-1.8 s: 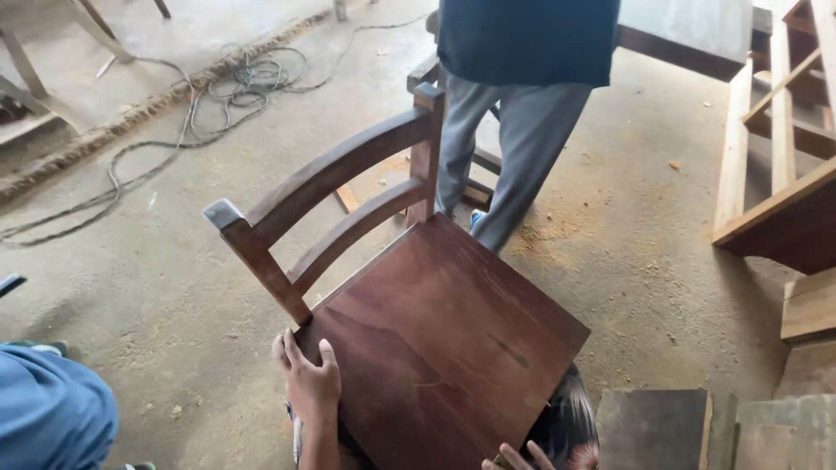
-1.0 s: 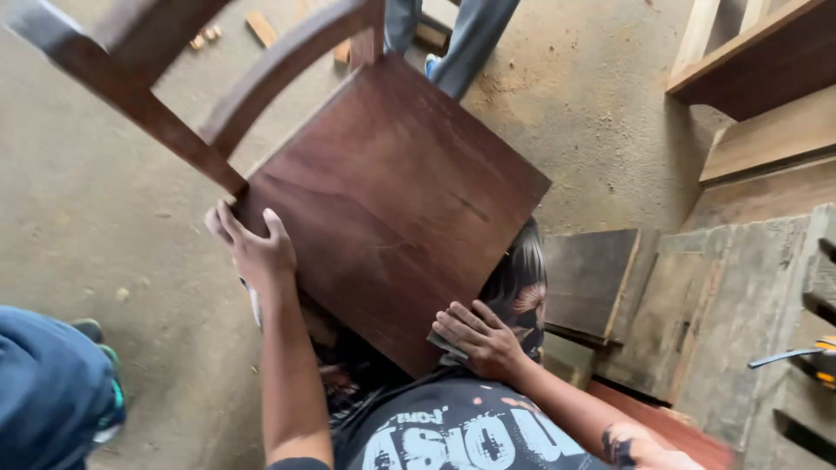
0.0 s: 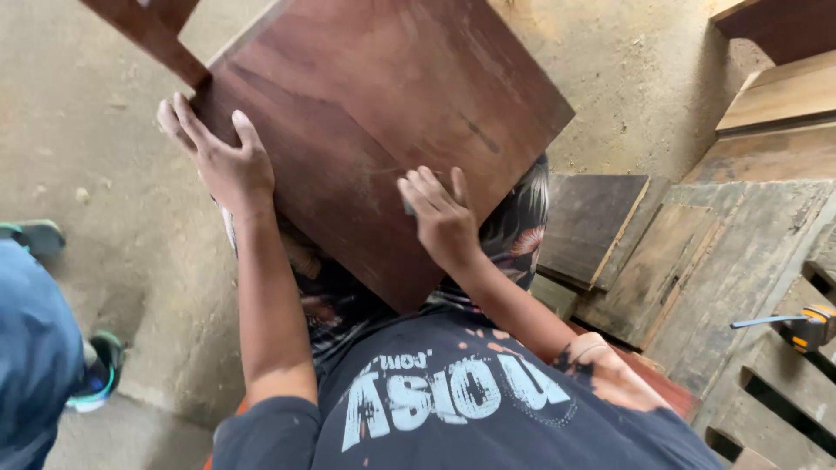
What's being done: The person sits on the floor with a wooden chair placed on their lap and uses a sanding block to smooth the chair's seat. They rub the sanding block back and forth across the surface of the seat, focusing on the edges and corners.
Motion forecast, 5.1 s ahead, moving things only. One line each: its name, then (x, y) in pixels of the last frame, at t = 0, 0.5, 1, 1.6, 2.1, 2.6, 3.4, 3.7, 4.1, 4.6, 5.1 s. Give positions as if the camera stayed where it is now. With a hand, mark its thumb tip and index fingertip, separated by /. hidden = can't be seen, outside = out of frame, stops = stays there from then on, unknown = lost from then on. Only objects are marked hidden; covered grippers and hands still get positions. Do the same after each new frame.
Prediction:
dark wooden chair: (379, 85) (388, 86) (389, 99) (383, 108) (388, 93) (380, 95) (396, 68) (395, 77) stops
small dark sanding block: (413, 200) (386, 186) (377, 197) (386, 208) (405, 211) (398, 199) (317, 90) (300, 80) (278, 61) (304, 28) (284, 38)
left hand: (236, 118)/(175, 93) (239, 125)/(181, 103) (237, 124)/(177, 105) (237, 125)/(175, 104) (355, 158)/(313, 121) (197, 82)/(135, 75) (142, 108)/(156, 75) (118, 120)/(161, 72) (130, 106)/(174, 74) (130, 111)/(179, 83) (139, 103)/(182, 82)
right hand: (414, 200)/(402, 185) (384, 207)/(375, 171) (367, 224)/(366, 180) (386, 220)/(370, 192) (393, 236)/(386, 195) (396, 228)/(382, 200) (312, 101)/(289, 67) (289, 89)/(273, 58) (269, 71)/(258, 45) (286, 46)/(283, 24) (265, 48)/(264, 29)

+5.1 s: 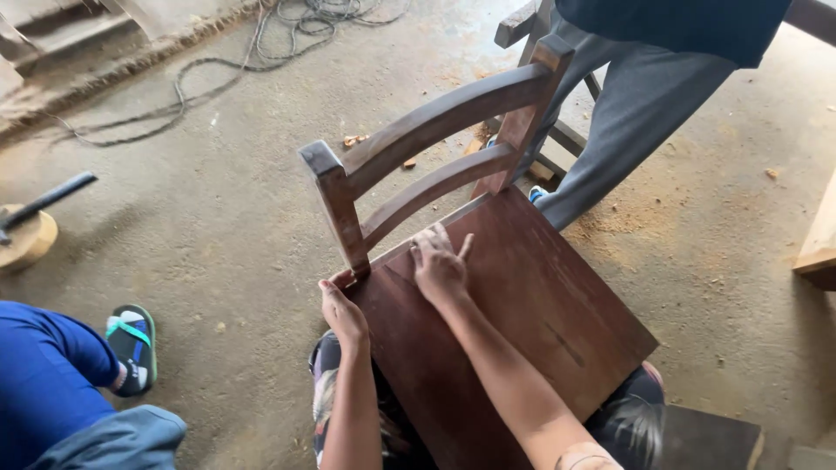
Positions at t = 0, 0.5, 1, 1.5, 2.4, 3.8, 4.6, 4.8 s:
small dark sanding block: (423, 249) (418, 267) (417, 273) (427, 276) (428, 268) (412, 272) (422, 282) (427, 272)
left hand: (321, 281)/(350, 270) (325, 279)/(350, 272) (339, 276)/(352, 274) (345, 274)/(352, 273) (351, 275)/(352, 272) stops
right hand: (409, 254)/(411, 242) (411, 282)/(403, 260) (396, 288)/(407, 260) (411, 291)/(408, 265) (416, 280)/(412, 253) (403, 286)/(403, 260) (410, 295)/(407, 267) (411, 295)/(407, 267)

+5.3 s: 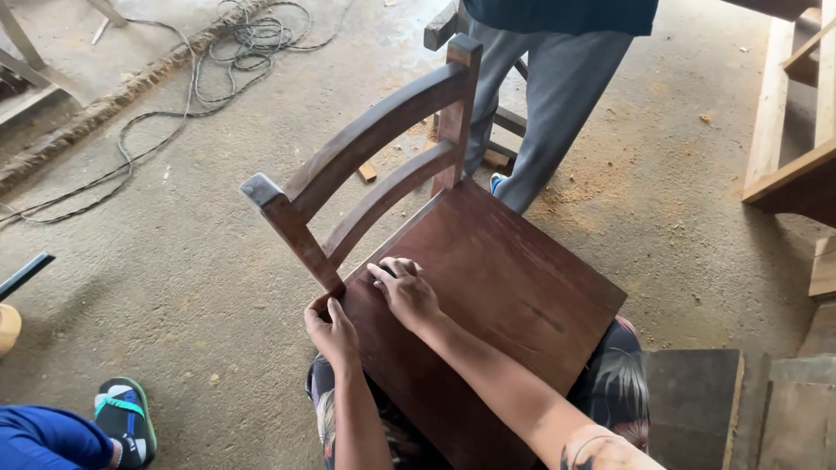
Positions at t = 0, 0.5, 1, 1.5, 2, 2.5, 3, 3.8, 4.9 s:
small dark sanding block: (388, 274) (382, 277) (384, 266) (395, 291) (390, 290) (410, 311) (395, 296) (399, 303) (372, 279)
right hand: (380, 287)/(372, 270) (384, 294)/(373, 276) (380, 284)/(372, 265) (389, 300)/(380, 276) (391, 303)/(381, 278) (409, 328)/(400, 299) (394, 310)/(387, 283) (402, 311)/(392, 297) (363, 298)/(361, 270)

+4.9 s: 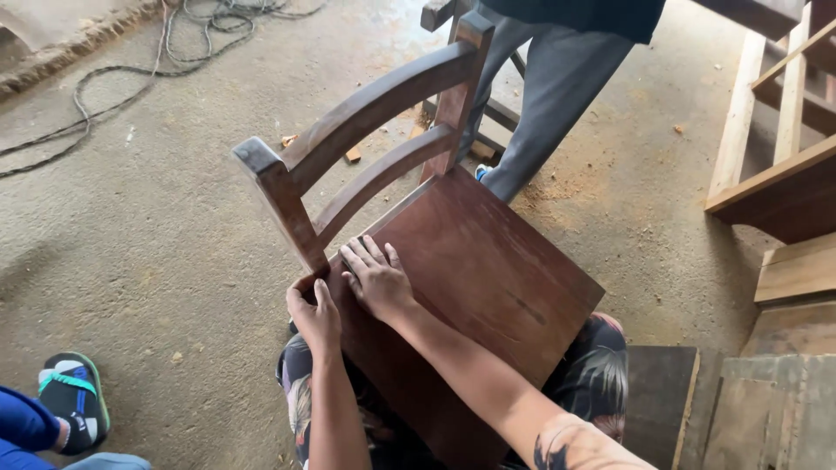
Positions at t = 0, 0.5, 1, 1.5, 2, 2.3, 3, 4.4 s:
small dark sanding block: (358, 260) (371, 276) (387, 285) (388, 284) (372, 252) (378, 264) (393, 274) (387, 249)
right hand: (347, 279)/(346, 250) (362, 291)/(360, 263) (378, 299)/(372, 271) (383, 300)/(376, 273) (369, 269)/(363, 245) (375, 279)/(370, 255) (391, 283)/(381, 260) (385, 266)/(380, 240)

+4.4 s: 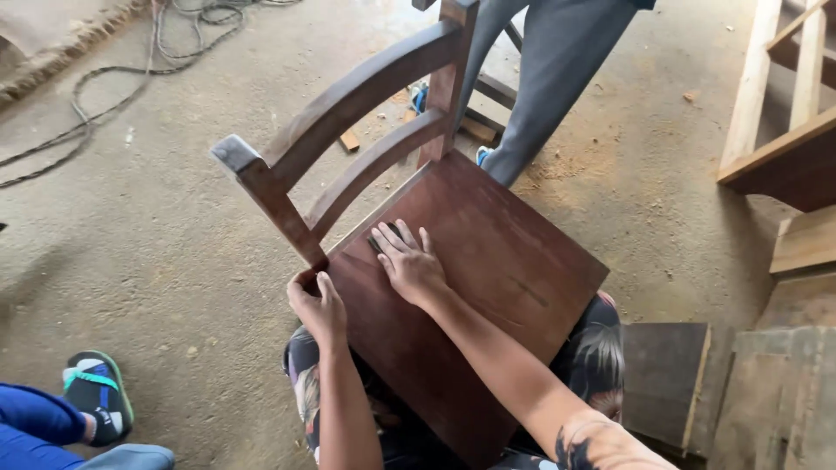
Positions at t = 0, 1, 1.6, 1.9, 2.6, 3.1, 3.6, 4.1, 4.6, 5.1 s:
small dark sanding block: (384, 240) (395, 261) (419, 289) (407, 273) (421, 330) (436, 328) (429, 339) (425, 334) (419, 308) (419, 301)
right hand: (382, 257)/(376, 231) (389, 287)/(384, 257) (411, 312)/(405, 283) (401, 292)/(394, 263) (419, 346)/(409, 315) (431, 351)/(419, 323) (423, 364)/(409, 336) (423, 357)/(408, 331) (415, 330)/(405, 302) (418, 325)/(407, 296)

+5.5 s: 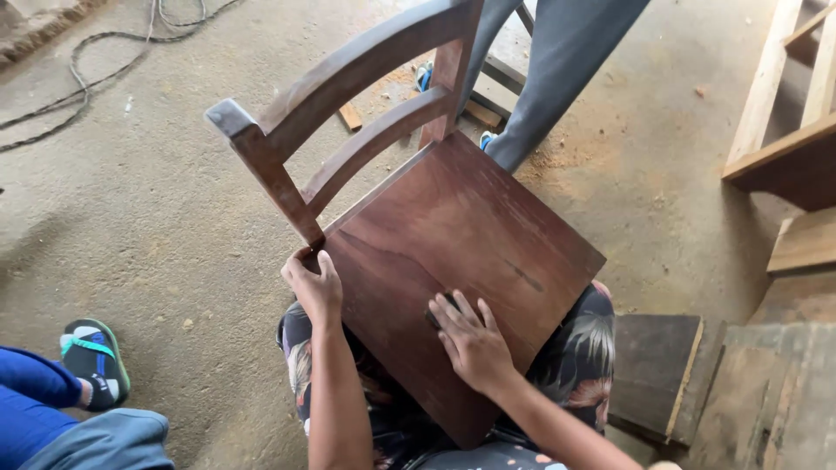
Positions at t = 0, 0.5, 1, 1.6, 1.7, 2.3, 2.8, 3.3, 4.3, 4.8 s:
dark wooden chair: (453, 242) (452, 240) (453, 236) (454, 235) (452, 237) (451, 242) (453, 242) (456, 241) (453, 259) (452, 260)
small dark sanding block: (443, 312) (432, 294) (448, 289) (463, 315) (460, 314) (457, 307) (466, 310) (474, 330) (512, 376) (501, 351)
right hand: (440, 335)/(430, 304) (430, 319)/(422, 289) (438, 320)/(438, 285) (456, 338)/(447, 306) (454, 338)/(446, 305) (456, 327)/(449, 296) (461, 336)/(454, 305) (471, 358)/(465, 327) (513, 394)/(500, 368) (505, 373)/(495, 348)

